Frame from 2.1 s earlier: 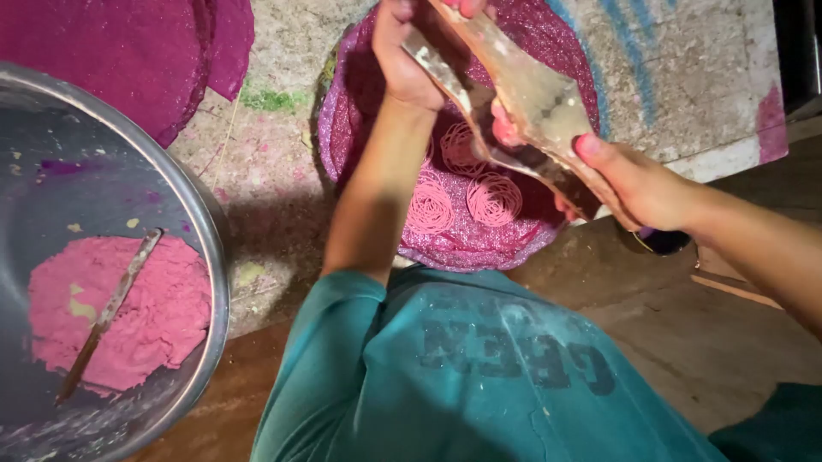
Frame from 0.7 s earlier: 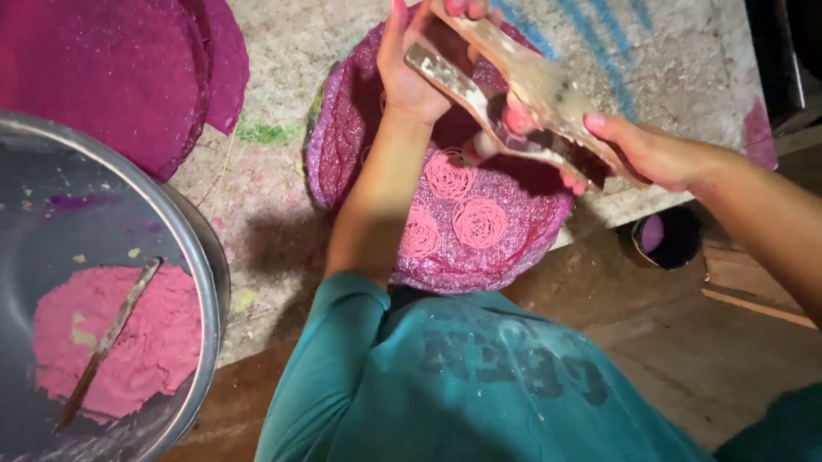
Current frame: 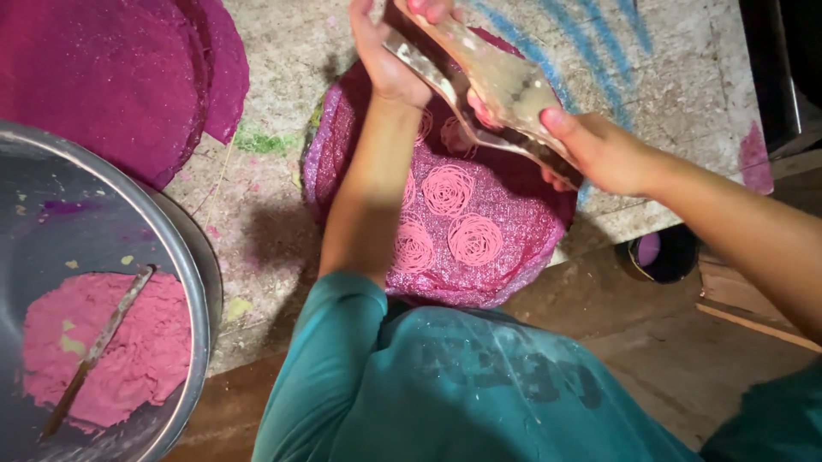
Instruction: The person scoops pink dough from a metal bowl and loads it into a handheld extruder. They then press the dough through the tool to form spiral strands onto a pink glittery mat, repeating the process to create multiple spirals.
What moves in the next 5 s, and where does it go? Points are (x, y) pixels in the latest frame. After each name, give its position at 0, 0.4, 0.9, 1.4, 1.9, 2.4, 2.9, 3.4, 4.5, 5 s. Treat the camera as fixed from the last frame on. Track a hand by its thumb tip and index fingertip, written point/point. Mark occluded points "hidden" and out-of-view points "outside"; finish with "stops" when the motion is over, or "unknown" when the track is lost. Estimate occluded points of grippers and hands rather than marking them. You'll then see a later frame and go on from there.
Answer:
wooden dough extruder barrel with nozzle: (482, 131) (481, 113) (502, 100) (532, 81) (540, 170) (547, 153) (557, 144) (564, 141) (644, 178) (673, 211)
wooden extruder plunger with pink piston: (511, 87) (515, 74) (535, 64) (573, 60) (582, 138) (584, 127) (596, 121) (599, 123) (680, 190) (712, 223)
left hand: outside/(406, 13) outside outside (456, 94)/(457, 68) (437, 21)/(485, 46) (465, 17)/(492, 48) (474, 12)/(503, 34) (487, 19)/(511, 40) (482, 179)/(484, 170) (554, 176)/(557, 166)
right hand: (553, 113)/(547, 174) (561, 98)/(551, 152) (578, 94)/(574, 140) (605, 96)/(584, 130) (628, 161)/(611, 219) (625, 153)/(617, 189) (639, 144)/(632, 183) (645, 148)/(641, 184) (700, 237)/(636, 222) (721, 274)/(653, 252)

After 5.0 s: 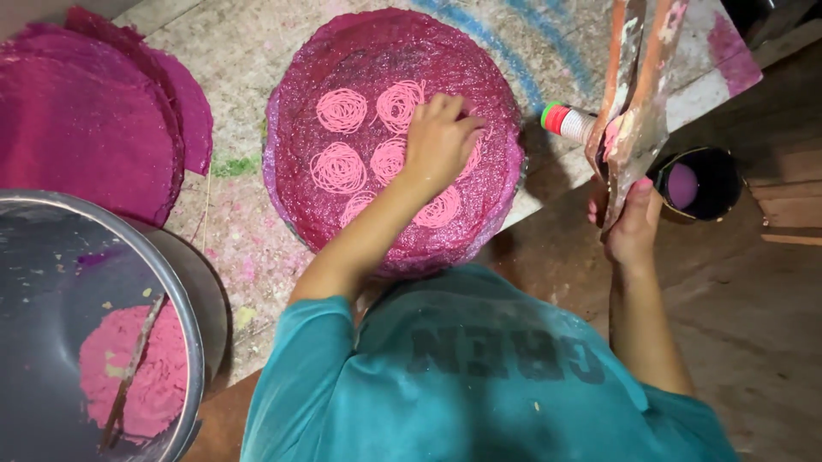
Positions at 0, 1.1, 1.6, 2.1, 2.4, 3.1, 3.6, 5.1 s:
wooden dough extruder barrel with nozzle: (597, 135) (286, 389) outside outside outside outside outside outside
wooden extruder plunger with pink piston: (637, 135) (329, 404) outside outside outside outside outside outside
dough-covered metal knife: (134, 366) (134, 366) (134, 366) (134, 366) (96, 388) (72, 369) (51, 352) outside
left hand: (480, 134)/(481, 124) (313, 424)/(319, 348) outside outside outside outside outside outside
right hand: (652, 183)/(597, 180) (372, 386)/(353, 313) outside/(16, 460) unknown

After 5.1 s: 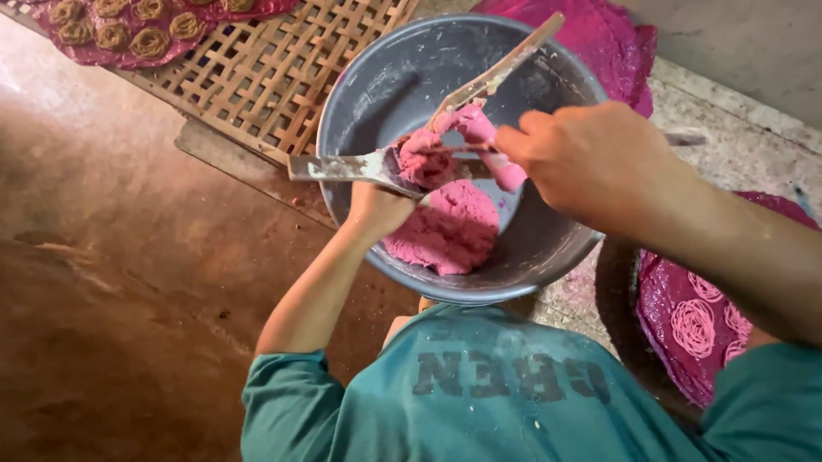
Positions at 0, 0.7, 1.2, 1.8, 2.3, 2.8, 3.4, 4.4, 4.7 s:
wooden dough extruder barrel with nozzle: (405, 167) (415, 161) (419, 168) (380, 132) (325, 93) (589, 254) (815, 378) outside outside
wooden extruder plunger with pink piston: (473, 113) (482, 97) (490, 106) (413, 57) (359, 21) (793, 238) outside outside outside
dough-covered metal knife: (501, 148) (565, 145) (570, 171) (469, 178) (450, 220) (378, 200) stops
round pink glittery mat: (726, 302) (726, 302) (726, 302) (726, 302) (726, 302) (726, 302) (726, 302) (766, 262) (799, 264)
round tray stacked with pink mats: (719, 305) (719, 305) (719, 305) (719, 305) (719, 305) (719, 305) (719, 305) (739, 261) (792, 264)
left hand: (447, 176)/(436, 138) (440, 174)/(434, 127) (443, 170)/(447, 128) (397, 129)/(372, 81) (361, 109)/(335, 67) (606, 292)/(617, 255) (817, 390)/outside (669, 181)/(682, 159) (814, 172)/(811, 166)
right hand: (511, 163)/(513, 149) (492, 174)/(489, 165) (483, 174)/(483, 165) (481, 188)/(465, 160) (450, 221)/(433, 198) outside/(801, 146) outside outside outside

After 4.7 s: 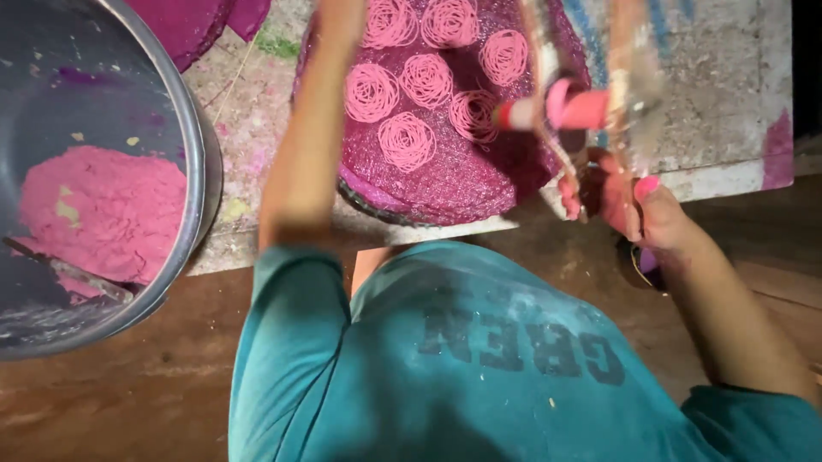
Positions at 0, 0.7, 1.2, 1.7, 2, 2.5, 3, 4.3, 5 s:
wooden dough extruder barrel with nozzle: (546, 110) (471, 167) (471, 170) (483, 165) (491, 135) (480, 126) (641, 119) (643, 152) (643, 152)
wooden extruder plunger with pink piston: (614, 108) (506, 140) (509, 137) (519, 133) (533, 104) (523, 106) (672, 123) hidden (618, 152)
round pink glittery mat: (443, 96) (443, 96) (443, 96) (443, 96) (443, 96) (443, 96) (443, 96) (490, 91) outside
left hand: outside (372, 68)/(397, 56) (358, 70)/(386, 59) (373, 60)/(399, 53) (385, 20)/(430, 17) (433, 167)/(437, 122) (407, 193)/(422, 154) (390, 48)/(383, 47) outside
right hand: (644, 179)/(567, 162) (554, 166)/(535, 214) (556, 163)/(545, 211) (565, 160)/(557, 210) (580, 138)/(562, 170) (566, 143)/(548, 166) (648, 175)/(636, 166) (608, 51)/(612, 59) (779, 28)/outside

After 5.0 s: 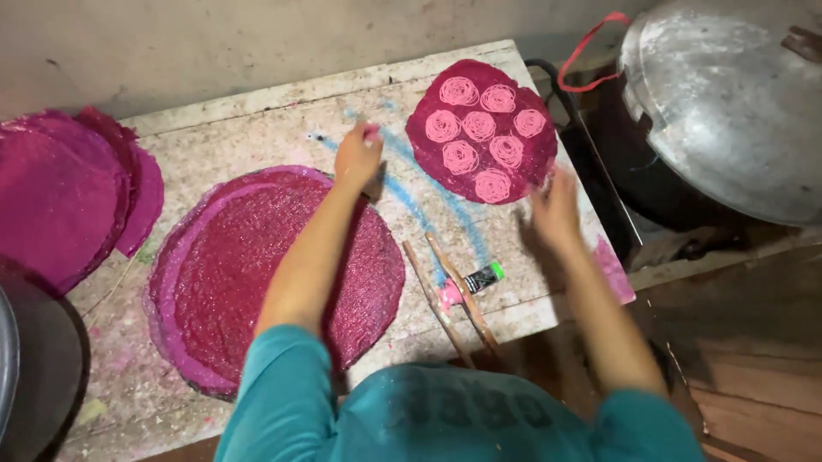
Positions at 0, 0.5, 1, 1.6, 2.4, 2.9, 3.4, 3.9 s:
wooden dough extruder barrel with nozzle: (467, 287) (470, 277) (345, 248) (235, 302) (237, 297) (237, 287) (258, 273) (225, 294)
wooden extruder plunger with pink piston: (439, 300) (447, 291) (369, 238) (242, 273) (240, 267) (239, 258) (266, 249) (232, 262)
left hand: (378, 135)/(374, 126) (231, 239)/(229, 224) (141, 272)/(185, 225) (88, 281)/(105, 274) (99, 266)/(122, 265) (96, 258)/(123, 258) (251, 270)/(271, 256) (68, 291)/(107, 260)
right hand: (528, 191)/(545, 165) (457, 332)/(485, 282) (380, 292)/(371, 292) (287, 269)/(331, 300) (269, 267)/(319, 290) (269, 257)/(315, 274) (282, 258)/(306, 267) (276, 259)/(313, 287)

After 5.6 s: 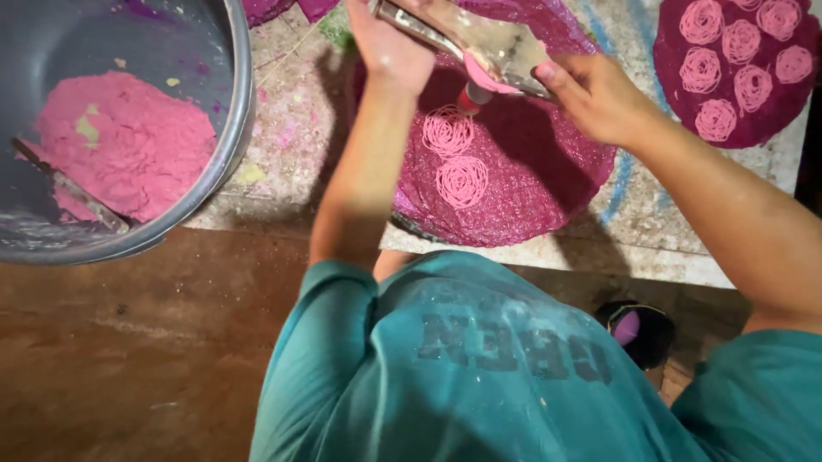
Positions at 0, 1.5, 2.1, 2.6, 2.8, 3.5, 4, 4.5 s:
wooden dough extruder barrel with nozzle: (480, 74) (394, 315) outside outside outside outside outside outside
wooden extruder plunger with pink piston: (506, 49) (457, 441) (148, 275) outside outside outside outside outside
dough-covered metal knife: (71, 187) (71, 187) (71, 187) (71, 187) (209, 213) (125, 7) (142, 40) (138, 67)
left hand: outside (369, 195)/(364, 161) outside/(50, 295) outside outside outside outside outside
right hand: (540, 72)/(550, 93) (520, 459)/(507, 363) (213, 229)/(191, 213) outside (2, 262)/(23, 246) outside outside outside

